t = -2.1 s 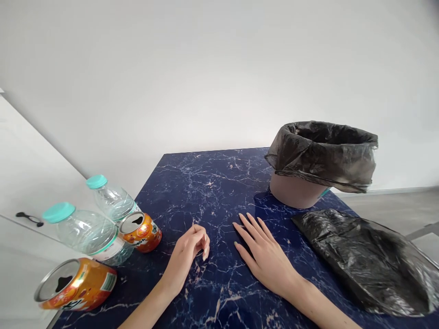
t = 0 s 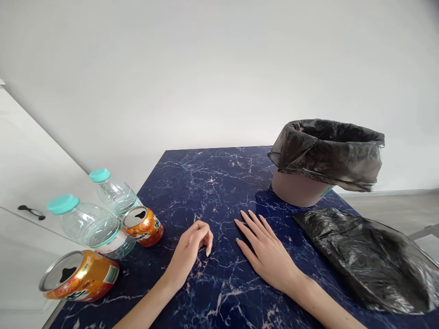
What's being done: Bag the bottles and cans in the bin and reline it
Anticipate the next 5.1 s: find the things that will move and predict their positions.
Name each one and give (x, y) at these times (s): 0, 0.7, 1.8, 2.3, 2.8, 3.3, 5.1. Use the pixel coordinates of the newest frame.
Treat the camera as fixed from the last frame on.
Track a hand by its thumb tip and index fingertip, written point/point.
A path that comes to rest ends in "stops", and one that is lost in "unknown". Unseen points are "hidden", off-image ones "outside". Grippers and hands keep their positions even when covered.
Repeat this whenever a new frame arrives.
gray-pink plastic waste bin: (312, 170) (312, 170) (312, 170) (308, 169) (287, 168) (249, 180) hidden
black bin liner bag: (327, 154) (327, 154) (327, 154) (318, 144) (292, 145) (254, 162) hidden
left hand: (209, 224)/(208, 242) (211, 225)/(210, 244) (210, 226)/(207, 244) (212, 225)/(207, 244) (211, 224)/(207, 244) (199, 220)/(200, 239) (109, 181)/(99, 166)
right hand: (238, 242)/(234, 220) (239, 242)/(234, 220) (311, 138)/(315, 127) (304, 143)/(307, 140) (292, 145)/(290, 144) (265, 166)/(263, 164) unknown

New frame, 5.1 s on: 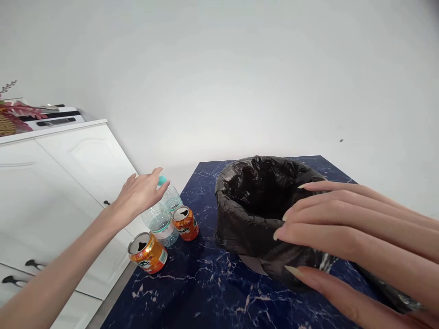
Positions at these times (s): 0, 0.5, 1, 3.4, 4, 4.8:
gray-pink plastic waste bin: hidden hidden (286, 224) (285, 220) (284, 219) (276, 220)
black bin liner bag: hidden hidden (292, 218) (290, 214) (289, 213) (280, 214)
clear bottle with teal cap: (170, 196) (170, 140) hidden (249, 204) stops
clear bottle with teal cap: (160, 222) (160, 222) hidden hidden (284, 211) (284, 211)
left hand: (169, 182)/(162, 171) (161, 134)/(148, 109) unknown

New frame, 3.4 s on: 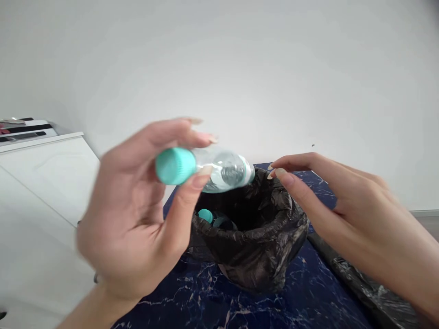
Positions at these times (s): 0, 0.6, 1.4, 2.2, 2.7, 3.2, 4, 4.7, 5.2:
orange soda can: hidden hidden (169, 240) (211, 181) (238, 209) stops
orange soda can: (124, 285) (124, 285) (124, 285) (124, 285) (124, 285) (127, 280) (122, 221) (214, 176) (216, 198)
right hand: (280, 178)/(273, 177) (278, 177)/(271, 178) (269, 180)/(260, 183) (272, 179)/(263, 181) (276, 177)/(266, 178) (267, 181)/(259, 181) (272, 179)/(264, 178) (278, 176)/(269, 173) (273, 178)/(266, 175)

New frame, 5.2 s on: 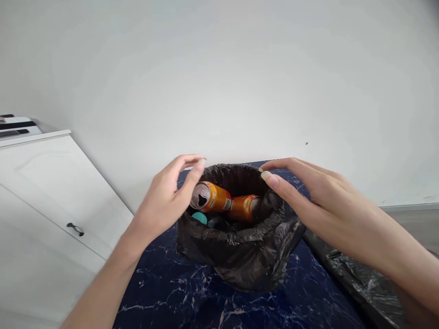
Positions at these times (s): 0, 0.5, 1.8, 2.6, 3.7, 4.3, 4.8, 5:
gray-pink plastic waste bin: (237, 237) (228, 241) stops
black bin liner bag: (239, 231) (240, 231) (224, 208) (227, 214) (225, 193) (225, 190) (224, 196) (224, 202)
left hand: (206, 164)/(207, 162) (184, 182)/(196, 194) (138, 175)/(108, 158) (146, 171)/(146, 166) (161, 167)/(184, 156) (157, 165)/(173, 159) (158, 164)/(165, 164) (163, 168)/(166, 172)
right hand: (266, 177)/(259, 174) (272, 164)/(269, 174) (328, 149)/(322, 144) unknown

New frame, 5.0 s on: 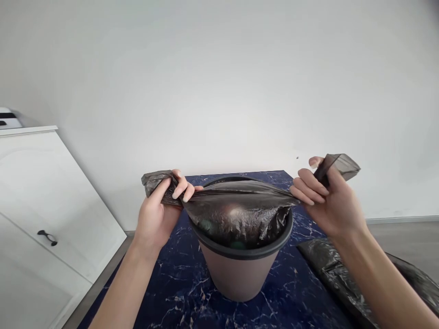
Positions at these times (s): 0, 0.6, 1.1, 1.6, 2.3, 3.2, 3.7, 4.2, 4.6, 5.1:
black bin liner bag: (239, 213) (238, 221) (244, 221) (241, 218) (240, 216) (231, 215) (237, 214) (232, 223) (222, 214) (235, 214)
left hand: (176, 175)/(181, 179) (210, 197)/(216, 215) unknown
right hand: (318, 157)/(311, 170) (265, 211)/(255, 211) (259, 173)/(248, 195) (255, 156)/(256, 192) (245, 172)/(225, 158) (227, 213)/(225, 208) (252, 164)/(255, 181) (259, 154)/(264, 173) (209, 216)/(214, 187) (215, 223)/(209, 240)

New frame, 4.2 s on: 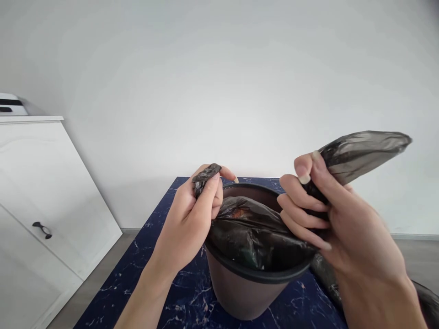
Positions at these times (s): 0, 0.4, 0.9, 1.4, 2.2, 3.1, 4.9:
black bin liner bag: (261, 234) (248, 223) (267, 225) (269, 220) (262, 243) (246, 228) (280, 275)
left hand: (222, 168)/(232, 187) (225, 173)/(238, 194) (254, 226)/(271, 214) (253, 227)/(256, 234) (225, 195)/(213, 223) (257, 189)/(258, 190) (308, 236)/(313, 159)
right hand: (296, 160)/(297, 182) (233, 224)/(235, 192) (241, 233)/(234, 252) (253, 197)/(244, 211) (272, 185)/(271, 209) (246, 206)/(239, 189) (245, 287)/(232, 212)

